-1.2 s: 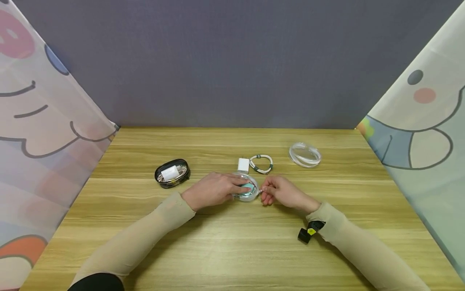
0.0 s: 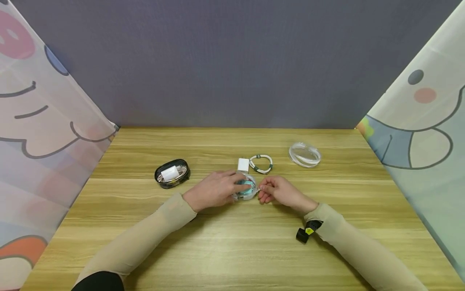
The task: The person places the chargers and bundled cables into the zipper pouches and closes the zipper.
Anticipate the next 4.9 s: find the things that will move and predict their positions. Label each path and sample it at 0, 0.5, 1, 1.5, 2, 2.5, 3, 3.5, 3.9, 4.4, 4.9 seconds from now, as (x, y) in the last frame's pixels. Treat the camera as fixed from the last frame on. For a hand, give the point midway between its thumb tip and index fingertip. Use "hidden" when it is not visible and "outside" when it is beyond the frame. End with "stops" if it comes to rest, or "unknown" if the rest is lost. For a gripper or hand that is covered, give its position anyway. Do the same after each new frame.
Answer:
clear zipper pouch with blue charger: (243, 187) (243, 187) (245, 188) (244, 188) (243, 187) (244, 188) (239, 187) (232, 185) (223, 180) (211, 173) (207, 169)
left hand: (243, 197) (239, 194) (241, 197) (240, 195) (240, 195) (240, 197) (235, 197) (227, 193) (220, 190) (208, 182) (203, 179)
right hand: (261, 192) (260, 185) (262, 186) (263, 190) (261, 196) (261, 197) (262, 194) (277, 181) (290, 170) (310, 157) (313, 159)

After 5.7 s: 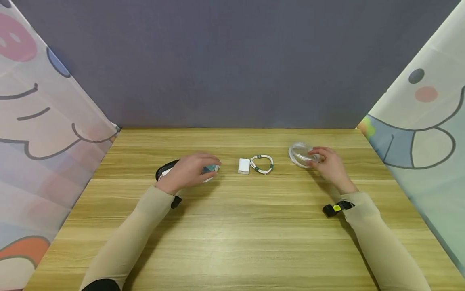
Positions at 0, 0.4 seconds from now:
left hand: (216, 172) (237, 168)

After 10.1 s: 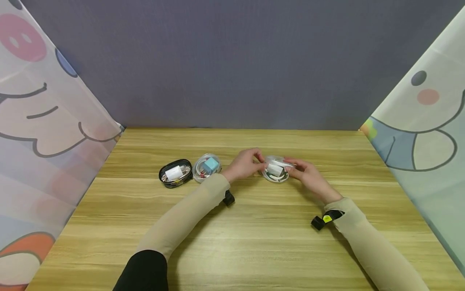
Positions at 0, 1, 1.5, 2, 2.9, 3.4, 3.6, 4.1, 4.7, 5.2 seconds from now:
clear zipper pouch with white trim: (277, 169) (272, 174) (266, 179) (262, 185) (259, 185) stops
white square charger: (275, 170) (269, 174) (264, 179) (260, 185) (259, 185) (262, 186) (261, 186) stops
coiled white cable with green ties: (276, 175) (272, 177) (267, 182) (263, 187) stops
left hand: (267, 165) (262, 176) (256, 179) (251, 186) (256, 193) (258, 197) (256, 197) (254, 193) stops
right hand: (287, 166) (281, 177) (281, 174) (273, 180) (268, 176) (270, 180) (271, 181) (272, 181) (277, 191) (277, 196)

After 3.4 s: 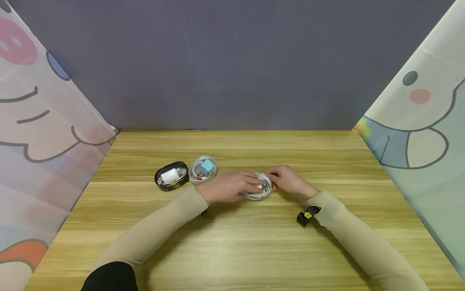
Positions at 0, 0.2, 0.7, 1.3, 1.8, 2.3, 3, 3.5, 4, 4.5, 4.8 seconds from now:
right hand: (266, 181) (267, 182) (268, 181) (274, 192) (274, 197) (273, 185) (275, 186) (274, 187) (274, 190) (269, 199) (269, 198)

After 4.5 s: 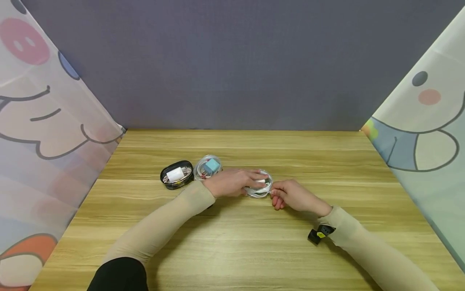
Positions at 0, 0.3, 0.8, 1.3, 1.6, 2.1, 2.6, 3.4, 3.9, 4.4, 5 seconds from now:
white square charger: (260, 182) (261, 182) (256, 188) (256, 189) (256, 189) (255, 190) (259, 189) stops
right hand: (273, 199) (273, 198) (276, 187) (274, 184) (276, 189) (276, 192) (274, 187) (276, 189) (276, 192) (275, 194) (276, 186)

